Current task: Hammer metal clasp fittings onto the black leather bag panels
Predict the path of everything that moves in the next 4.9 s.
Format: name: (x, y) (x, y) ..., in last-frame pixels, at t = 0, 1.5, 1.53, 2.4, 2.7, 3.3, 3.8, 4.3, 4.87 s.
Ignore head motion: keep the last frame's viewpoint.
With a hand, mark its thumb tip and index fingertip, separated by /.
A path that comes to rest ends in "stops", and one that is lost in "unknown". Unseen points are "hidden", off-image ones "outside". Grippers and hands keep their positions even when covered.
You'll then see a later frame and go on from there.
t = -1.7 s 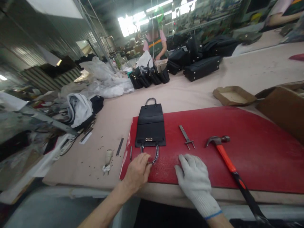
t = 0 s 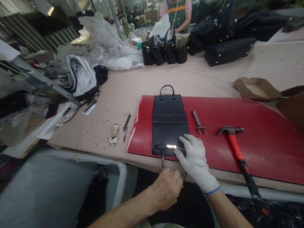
tape-wrapped punch tool: (114, 134) (115, 128) (115, 126) (124, 127) (137, 133) (144, 142) (145, 145) (146, 146) (150, 143)
left hand: (178, 184)/(178, 186) (126, 119)/(125, 119) (125, 119)/(123, 119) (128, 129)/(126, 126) (142, 137)/(140, 130) (152, 145)/(150, 141) (153, 146)/(151, 143) (153, 148)/(153, 143) (155, 146)/(155, 142)
right hand: (177, 147)/(180, 138) (167, 145)/(169, 135) stops

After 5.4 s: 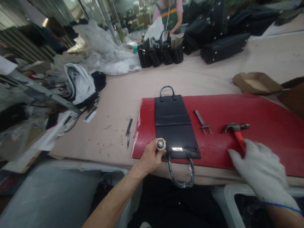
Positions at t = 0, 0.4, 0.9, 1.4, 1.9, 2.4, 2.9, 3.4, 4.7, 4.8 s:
tape-wrapped punch tool: (161, 145) (163, 144) (163, 142) (164, 144) (161, 145) (153, 147) (153, 149) stops
claw hammer with orange and black handle: (246, 151) (236, 150) (217, 148) (204, 157) (242, 147) stops
left hand: (163, 150)/(165, 145) (164, 150)/(166, 146) (164, 150)/(166, 146) (164, 150)/(166, 146) (164, 150)/(165, 147) (160, 150)/(159, 146) (159, 152)/(158, 147) (161, 155)/(159, 148) stops

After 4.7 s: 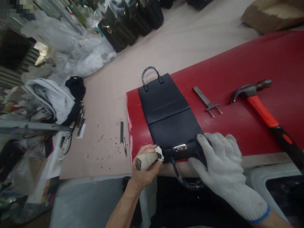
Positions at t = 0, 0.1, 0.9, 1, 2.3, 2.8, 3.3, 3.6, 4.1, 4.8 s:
tape-wrapped punch tool: (149, 159) (149, 159) (148, 161) (148, 161) (148, 158) (138, 154) (168, 142) (170, 143) (178, 151) (180, 152)
left hand: (159, 160)/(156, 152) (159, 160)/(156, 152) (159, 162)/(156, 149) (159, 162)/(156, 149) (159, 158)/(157, 152) (150, 153)/(145, 147) (180, 144)/(174, 139) (182, 145)/(178, 140) (190, 152)/(186, 145) (192, 151)/(188, 145)
right hand: (193, 153)/(199, 137) (193, 153)/(198, 136) (193, 153)/(198, 134) (193, 153)/(198, 134) (196, 162)/(200, 139) (194, 158)/(201, 138) (209, 162)/(203, 150) (209, 162)/(199, 151) stops

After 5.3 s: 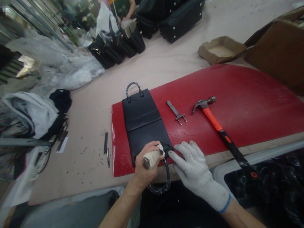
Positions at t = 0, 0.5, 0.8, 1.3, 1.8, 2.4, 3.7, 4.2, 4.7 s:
tape-wrapped punch tool: (153, 158) (153, 157) (153, 157) (154, 152) (156, 146) (161, 140) (160, 142) (156, 143) (153, 144)
claw hammer with orange and black handle: (219, 129) (219, 129) (219, 129) (219, 129) (219, 129) (226, 134) hidden hidden (223, 119)
left hand: (162, 155)/(159, 150) (162, 154)/(158, 149) (161, 154)/(158, 148) (161, 153)/(159, 147) (163, 150)/(162, 143) (165, 150)/(164, 146) (166, 151)/(167, 149) (108, 132)/(126, 117) (147, 133)/(150, 125)
right hand: (177, 161)/(170, 153) (178, 161)/(170, 153) (178, 161)/(171, 153) (177, 161)/(170, 152) (184, 158)/(179, 148) (221, 143)/(222, 140) unknown

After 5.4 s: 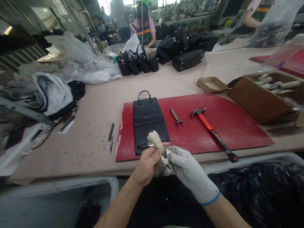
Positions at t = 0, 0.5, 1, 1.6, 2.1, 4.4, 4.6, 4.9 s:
tape-wrapped punch tool: (159, 148) (169, 150) (167, 152) (165, 158) (168, 164) (87, 141) (92, 137) (92, 137)
left hand: (164, 149)/(169, 145) (166, 170)/(165, 163) (163, 171)/(165, 168) (165, 164)/(164, 168) (171, 171)/(168, 179) (90, 145)/(93, 145) (94, 146)/(94, 142) (96, 148)/(93, 146)
right hand: (166, 152)/(162, 154) (172, 161)/(170, 156) (171, 162)/(169, 159) (169, 165)/(167, 164) (172, 172)/(171, 172) unknown

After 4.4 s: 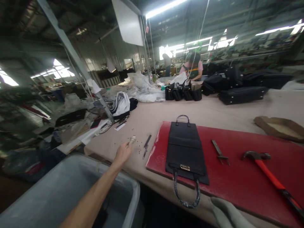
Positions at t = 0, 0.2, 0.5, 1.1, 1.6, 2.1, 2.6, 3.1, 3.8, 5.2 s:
left hand: (133, 145)/(133, 146) (133, 148)/(133, 145) (133, 150)/(131, 148) (166, 169)/(166, 162) (180, 167)/(178, 169) (171, 166)/(176, 169) (172, 169)/(176, 171) (166, 167)/(172, 174) (170, 173)/(178, 167) (147, 141)/(145, 142)

